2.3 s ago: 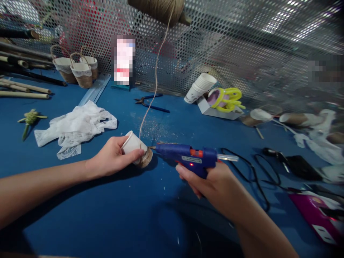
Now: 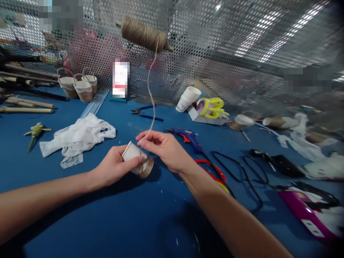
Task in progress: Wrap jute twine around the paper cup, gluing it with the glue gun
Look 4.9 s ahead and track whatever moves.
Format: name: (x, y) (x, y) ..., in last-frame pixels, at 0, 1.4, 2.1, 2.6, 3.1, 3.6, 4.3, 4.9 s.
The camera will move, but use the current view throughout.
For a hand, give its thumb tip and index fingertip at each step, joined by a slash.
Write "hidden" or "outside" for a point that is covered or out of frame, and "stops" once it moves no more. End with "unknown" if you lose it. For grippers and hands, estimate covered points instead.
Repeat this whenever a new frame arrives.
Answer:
twine-wrapped paper cup: (138, 160) (139, 162) (138, 162) (138, 159) (136, 153) (140, 154) (137, 158) (137, 164)
left hand: (145, 158)/(142, 160) (144, 166)/(143, 162) (143, 168)/(143, 162) (142, 163)/(141, 158) (141, 153)/(140, 150) (143, 168)/(146, 158) (144, 158)/(145, 157) (144, 160)/(143, 164)
right hand: (139, 142)/(139, 145) (149, 142)/(153, 149) (147, 145)/(152, 153) (146, 144)/(150, 153) (152, 134)/(153, 148) (155, 151)/(156, 157) (152, 158)/(154, 159) (152, 155)/(154, 159)

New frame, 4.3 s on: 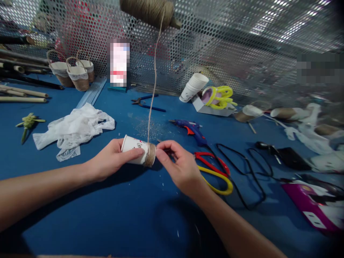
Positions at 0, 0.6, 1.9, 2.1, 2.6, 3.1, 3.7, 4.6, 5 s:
twine-wrapped paper cup: (139, 151) (139, 157) (141, 160) (140, 160) (142, 162) (142, 162) (144, 161) (147, 170) (145, 169)
jute twine strand: (155, 85) (159, 87) (156, 87) (158, 87) (156, 89) (145, 87) (141, 95) (137, 91) (133, 85)
spool of jute twine: (148, 11) (148, 11) (148, 11) (148, 11) (148, 11) outside (145, 8) stops
left hand: (146, 150)/(147, 150) (146, 153)/(144, 157) (146, 161)/(146, 163) (147, 161)/(146, 162) (147, 167)/(146, 171) (147, 169)/(146, 172) (148, 171)/(148, 173) (149, 159)/(148, 174) (149, 158)/(148, 170)
right hand: (155, 151)/(157, 152) (154, 147)/(157, 151) (150, 149)/(154, 153) (152, 149)/(155, 153) (150, 127)/(148, 123) (149, 110)/(142, 110) (151, 128)/(146, 125) (150, 156)/(141, 156) (173, 141)/(167, 137)

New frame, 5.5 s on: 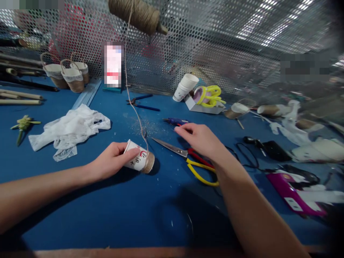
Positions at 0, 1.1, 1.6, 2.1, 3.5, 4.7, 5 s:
twine-wrapped paper cup: (139, 158) (136, 156) (134, 151) stops
blue glue gun: (178, 123) (184, 126) (197, 123) (191, 158) (187, 158) (188, 158) (188, 160)
left hand: (141, 150)/(144, 158) (140, 147)/(139, 157) (139, 140)/(139, 148) (139, 139)/(140, 148) (139, 139)/(140, 147) (138, 144)/(139, 155) (140, 145)/(142, 154)
right hand: (174, 129)/(173, 134) (186, 130)/(187, 132) (185, 137)/(188, 138) (177, 167)/(176, 169) (175, 165)/(178, 174) (182, 167)/(179, 180) unknown

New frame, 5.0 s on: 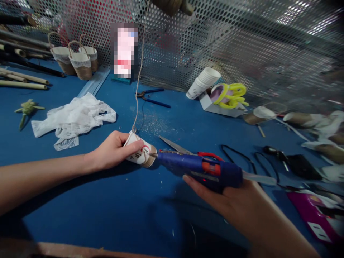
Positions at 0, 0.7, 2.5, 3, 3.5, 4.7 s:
left hand: (146, 144)/(148, 154) (147, 144)/(147, 153) (143, 152)/(138, 164) (143, 148)/(141, 160) (144, 146)/(146, 156) (142, 151)/(135, 164)

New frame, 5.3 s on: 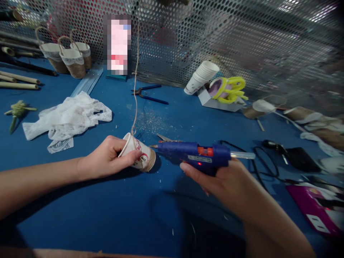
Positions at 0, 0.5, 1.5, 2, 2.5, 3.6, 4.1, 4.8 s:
twine-wrapped paper cup: (138, 153) (138, 154) (138, 151) (138, 150) (137, 147) (142, 157) stops
blue glue gun: (196, 156) (198, 160) (203, 168) (198, 172) (216, 123) (192, 120) stops
jute twine strand: (135, 73) (135, 73) (135, 73) (135, 73) (135, 73) (137, 66) (131, 67) (149, 81)
left hand: (139, 154)/(128, 165) (139, 154)/(130, 165) (140, 147)/(141, 159) (142, 144)/(143, 155) (139, 144)/(138, 154) (143, 164)/(129, 174) (144, 161)/(137, 172) (149, 146)/(148, 157)

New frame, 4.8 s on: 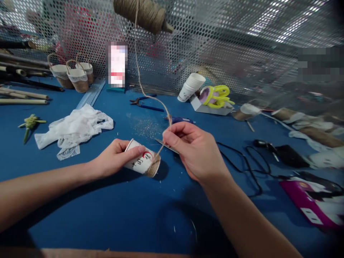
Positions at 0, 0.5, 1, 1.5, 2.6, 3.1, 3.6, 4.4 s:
twine-wrapped paper cup: (142, 159) (142, 160) (142, 161) (143, 162) (141, 159) (136, 144) stops
jute twine strand: (145, 95) (149, 97) (150, 97) (148, 94) (144, 95) (132, 84) stops
left hand: (148, 149)/(148, 159) (147, 150)/(146, 161) (149, 154)/(150, 163) (146, 158)/(148, 168) (144, 152)/(145, 162) (139, 136)/(142, 138) (140, 142)/(142, 139) (140, 143)/(144, 140)
right hand: (162, 133)/(166, 133) (161, 132)/(165, 135) (159, 133)/(164, 137) (154, 137)/(158, 141) (147, 142)/(153, 148) (150, 143)/(152, 145) (148, 149)/(149, 148) (149, 149)/(151, 148)

